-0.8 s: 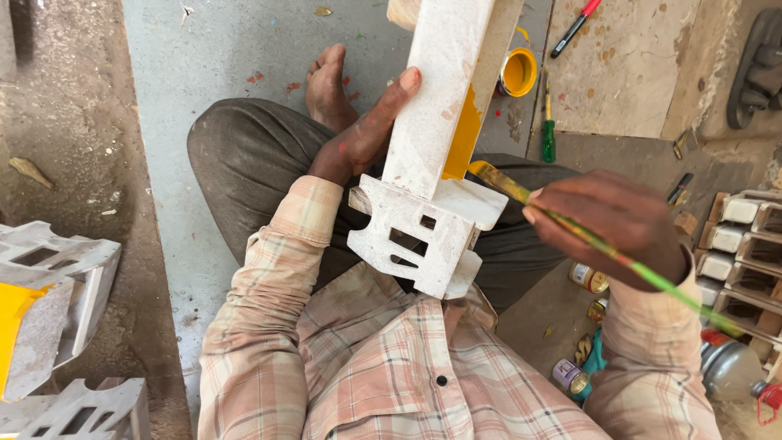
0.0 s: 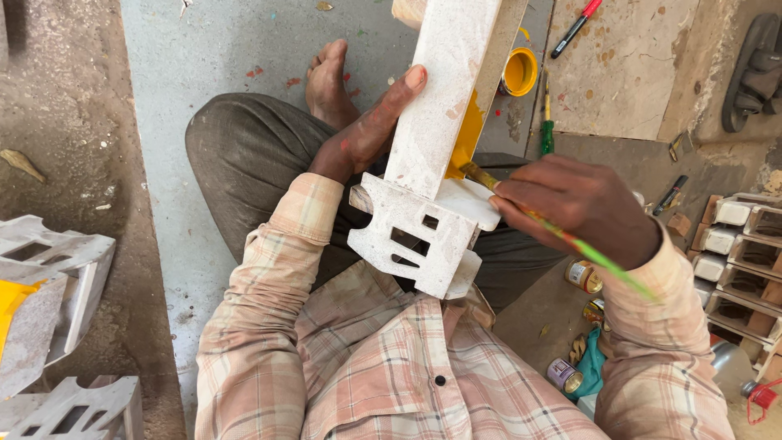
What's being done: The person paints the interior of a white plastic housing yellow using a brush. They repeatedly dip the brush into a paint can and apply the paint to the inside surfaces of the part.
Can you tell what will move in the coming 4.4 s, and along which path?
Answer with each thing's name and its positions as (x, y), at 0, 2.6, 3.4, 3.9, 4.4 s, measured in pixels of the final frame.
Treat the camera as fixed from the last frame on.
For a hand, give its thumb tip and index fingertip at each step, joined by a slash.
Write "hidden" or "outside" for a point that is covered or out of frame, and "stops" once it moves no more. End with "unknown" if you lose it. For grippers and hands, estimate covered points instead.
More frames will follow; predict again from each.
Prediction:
white toy truck housing: (437, 128) (398, 298) (366, 329) (373, 315) (386, 322)
long green-handled paintbrush: (556, 230) hidden (607, 250) (613, 231) (641, 255)
left hand: (402, 70)/(383, 68) (343, 284)/(383, 242) (315, 335)/(351, 271) (330, 327)/(355, 255) (345, 335)/(372, 261)

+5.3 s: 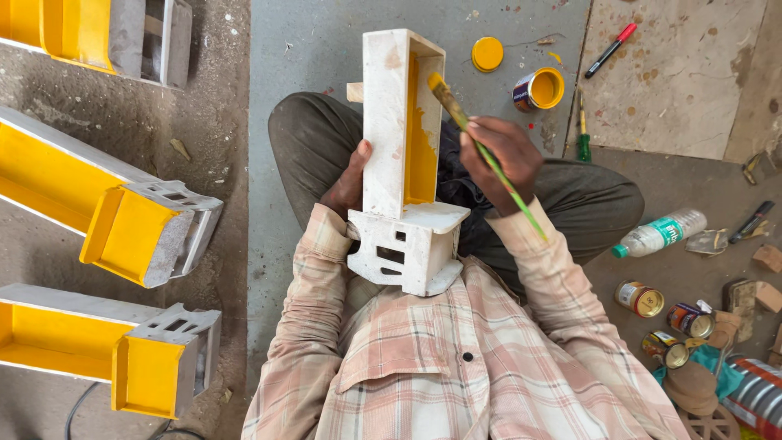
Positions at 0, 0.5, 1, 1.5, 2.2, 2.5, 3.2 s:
long green-handled paintbrush: (485, 153) (467, 145) (460, 138) (460, 133) (469, 130) (458, 137) (462, 157)
right hand: (467, 136)/(474, 129) (446, 122)/(448, 114) (442, 117)/(446, 104) (440, 113)/(442, 102) (453, 112)/(457, 103) (444, 118)/(449, 108) (445, 133)/(449, 125)

